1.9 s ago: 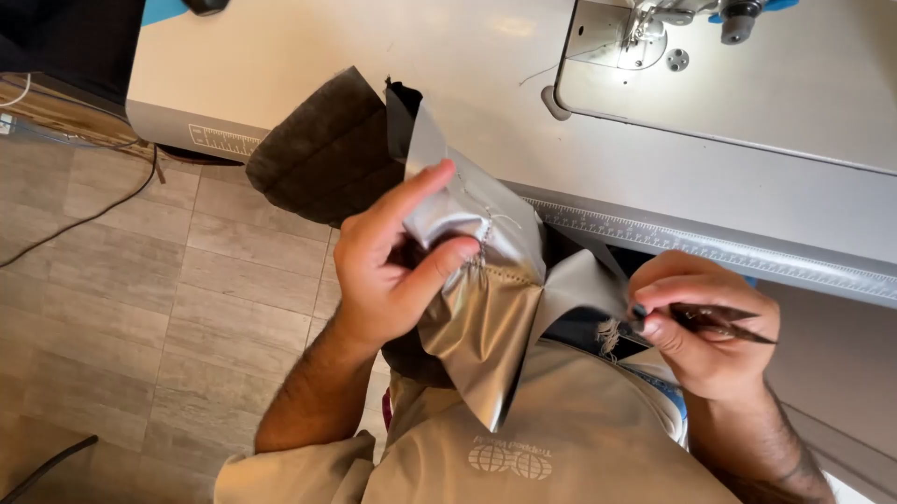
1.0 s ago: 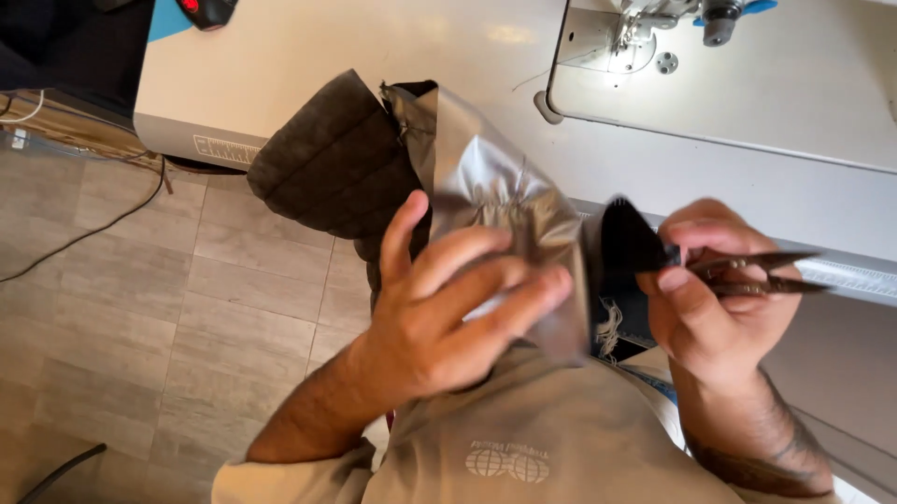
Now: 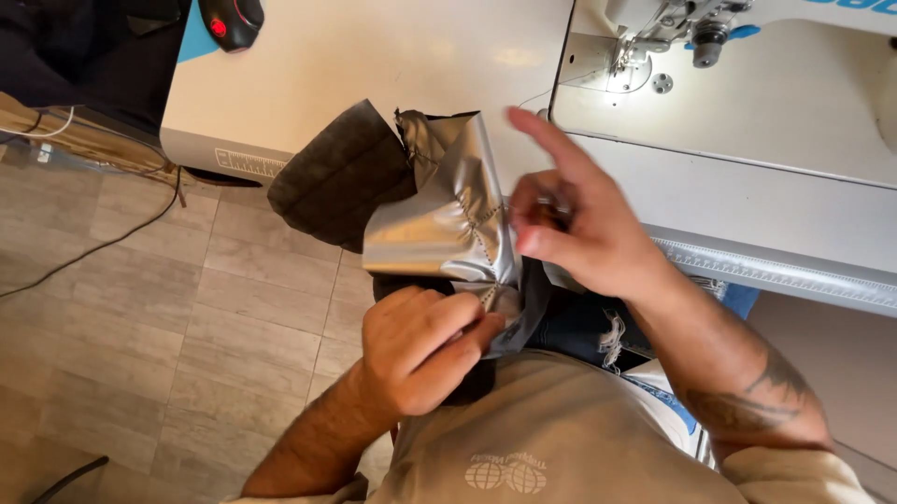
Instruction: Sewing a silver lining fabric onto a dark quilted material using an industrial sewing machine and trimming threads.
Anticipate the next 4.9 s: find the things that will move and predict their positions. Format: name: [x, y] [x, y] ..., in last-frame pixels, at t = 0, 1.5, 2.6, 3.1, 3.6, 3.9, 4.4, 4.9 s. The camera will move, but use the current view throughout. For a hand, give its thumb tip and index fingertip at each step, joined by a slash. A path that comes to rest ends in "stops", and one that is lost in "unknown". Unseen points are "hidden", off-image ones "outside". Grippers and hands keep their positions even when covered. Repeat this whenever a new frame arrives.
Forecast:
silver lining sewn to dark quilted fabric: [428, 231] [409, 195] [393, 206] [394, 208] [398, 218] [418, 199] [414, 194] [410, 183]
metal thread snips: [554, 213] [546, 234] [510, 229] [498, 238] [568, 201] [565, 129] [537, 148] [538, 217]
left hand: [506, 308]/[465, 337] [459, 258]/[467, 252] [465, 266]/[462, 261] [473, 273]/[471, 268] [491, 289]/[488, 280] [489, 286]/[500, 291] [485, 259]/[390, 194] [469, 248]/[425, 209]
right hand: [520, 242]/[511, 121] [539, 247]/[545, 194] [493, 238]/[524, 208] [484, 248]/[509, 216] [522, 250]/[544, 186] [505, 151]/[545, 142] [482, 167]/[517, 162] [524, 232]/[547, 189]

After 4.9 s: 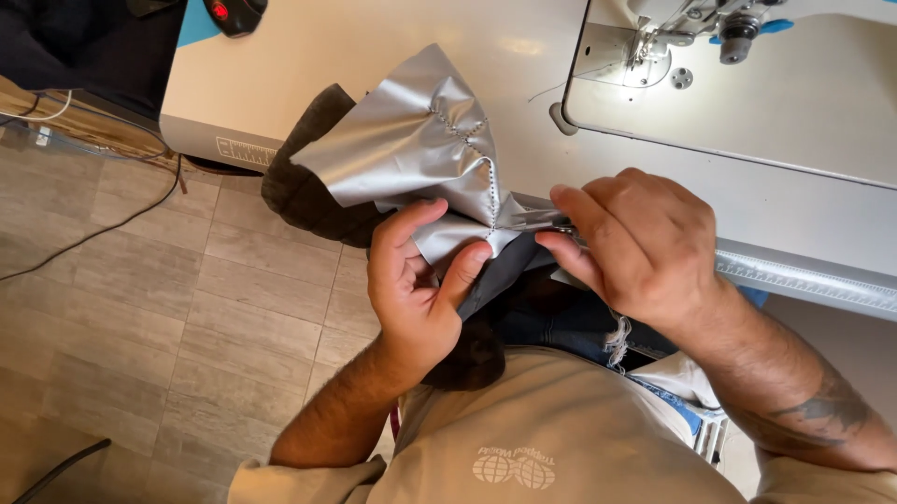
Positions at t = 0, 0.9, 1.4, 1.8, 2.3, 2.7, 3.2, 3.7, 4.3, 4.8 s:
silver lining sewn to dark quilted fabric: [421, 182] [411, 195] [414, 195] [418, 192] [437, 197] [429, 199] [418, 187] [421, 187] [412, 189] [412, 188]
metal thread snips: [554, 221] [534, 237] [532, 242] [577, 227] [601, 156] [578, 173] [581, 208] [539, 228] stops
left hand: [480, 250]/[435, 209] [495, 253]/[482, 205] [496, 252]/[485, 209] [504, 253]/[494, 209] [515, 263]/[502, 259] [528, 264]/[479, 259] [496, 236]/[485, 222] [503, 236]/[492, 222] stops
right hand: [538, 237]/[564, 192] [518, 250]/[549, 213] [517, 251]/[549, 230] [563, 237]/[567, 206] [537, 177]/[570, 167] [518, 198]/[552, 190] [563, 224]/[560, 177] [527, 239]/[554, 204] [525, 239]/[551, 207] [517, 239]/[547, 208]

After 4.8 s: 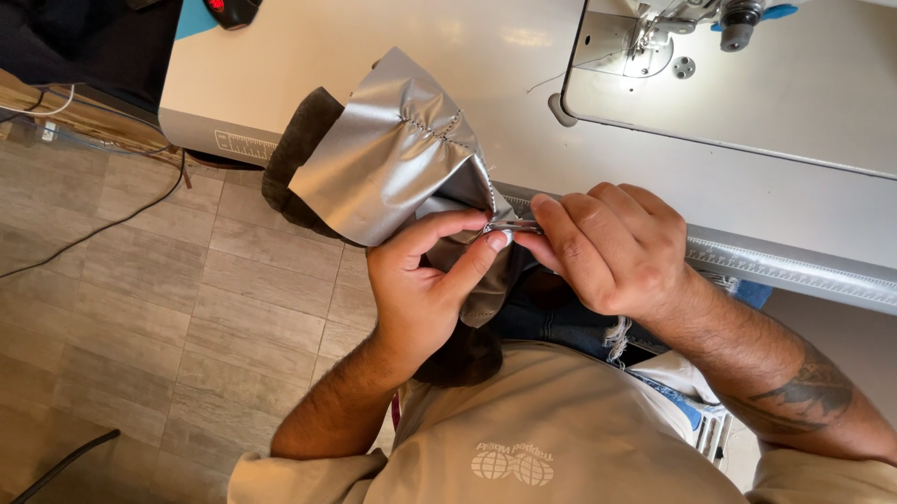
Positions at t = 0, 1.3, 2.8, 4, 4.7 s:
silver lining sewn to dark quilted fabric: [406, 182] [418, 194] [426, 183] stops
metal thread snips: [530, 225] [570, 200] [558, 211] [584, 208] [601, 145]
left hand: [499, 233]/[486, 221] [525, 243]/[513, 225] [486, 236]/[478, 238] [498, 248]/[499, 247] [466, 222]/[478, 208]
right hand: [512, 233]/[542, 202] [531, 181]/[569, 178] [541, 226]/[569, 178] [564, 217]/[581, 186] [546, 152]/[575, 159]

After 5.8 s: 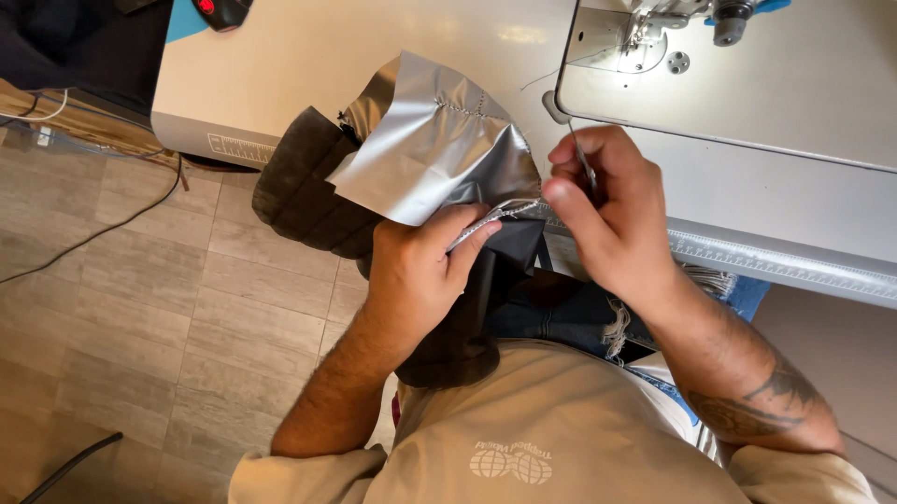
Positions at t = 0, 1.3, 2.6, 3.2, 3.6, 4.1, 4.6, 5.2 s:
metal thread snips: [587, 168] [532, 218] [538, 227] [605, 195] [622, 156] [610, 166] [596, 178] [601, 198]
left hand: [495, 219]/[488, 210] [501, 215]/[495, 218] [506, 235]/[506, 244] [518, 242]/[524, 240] [469, 227]/[473, 184] [467, 220]/[452, 161] [465, 231]/[448, 150] [451, 212]/[445, 170]
right hand: [553, 176]/[560, 162] [523, 223]/[547, 205] [530, 236]/[550, 217] [538, 199]/[579, 192] [560, 163]/[596, 166] [530, 183]/[583, 180] [515, 203]/[566, 192] [527, 194]/[575, 203]

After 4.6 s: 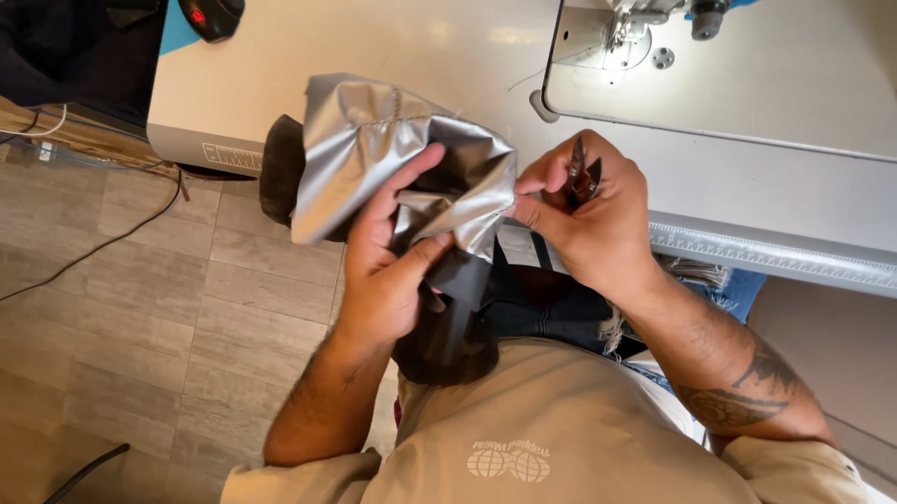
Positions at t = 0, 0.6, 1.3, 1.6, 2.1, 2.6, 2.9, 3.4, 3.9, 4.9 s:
silver lining sewn to dark quilted fabric: [413, 203] [409, 193] [466, 215] [497, 203] [478, 181] [464, 209] [468, 223] [463, 207] [493, 216] [503, 266]
metal thread snips: [580, 175] [584, 195] [657, 173] [701, 181] [689, 193] [760, 171] [770, 164] [611, 219] hidden hidden
left hand: [453, 231]/[434, 152] [438, 213]/[431, 172] [497, 130]/[474, 30] [522, 220]/[531, 193] [544, 228]/[552, 225] [472, 253]/[478, 257] [370, 234]/[378, 264] [507, 319]/[519, 276] [480, 282]/[464, 247] [525, 198]/[520, 206]
right hand: [502, 203]/[552, 190] [513, 193]/[560, 200] [606, 180]/[609, 177] [649, 175]/[662, 183] [637, 183]/[673, 152] [707, 168]/[731, 165] [732, 168]/[751, 143] [555, 204]/[600, 140] [656, 141]/[673, 173] [680, 241]/[704, 211]

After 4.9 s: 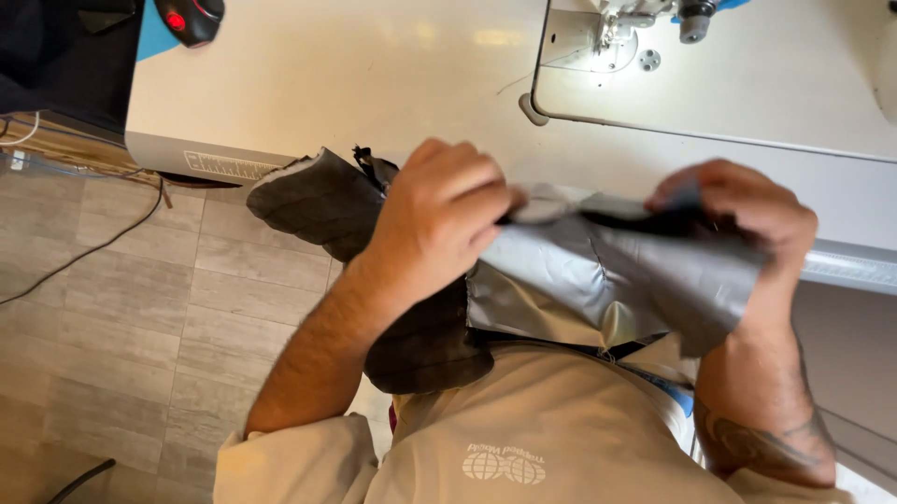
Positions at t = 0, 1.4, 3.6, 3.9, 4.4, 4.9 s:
silver lining sewn to dark quilted fabric: [498, 266] [479, 262] [454, 149] [441, 151] [442, 171] [445, 159]
left hand: [517, 195]/[512, 204] [466, 172]/[478, 180] [500, 90]/[505, 30] [524, 114]/[537, 39] [518, 148]/[532, 73] [572, 96]/[574, 65]
right hand: [676, 236]/[699, 205] [601, 382]/[630, 216] [680, 253]/[675, 261] [598, 283]/[587, 244] [592, 362]/[594, 363] [626, 186]/[641, 139]

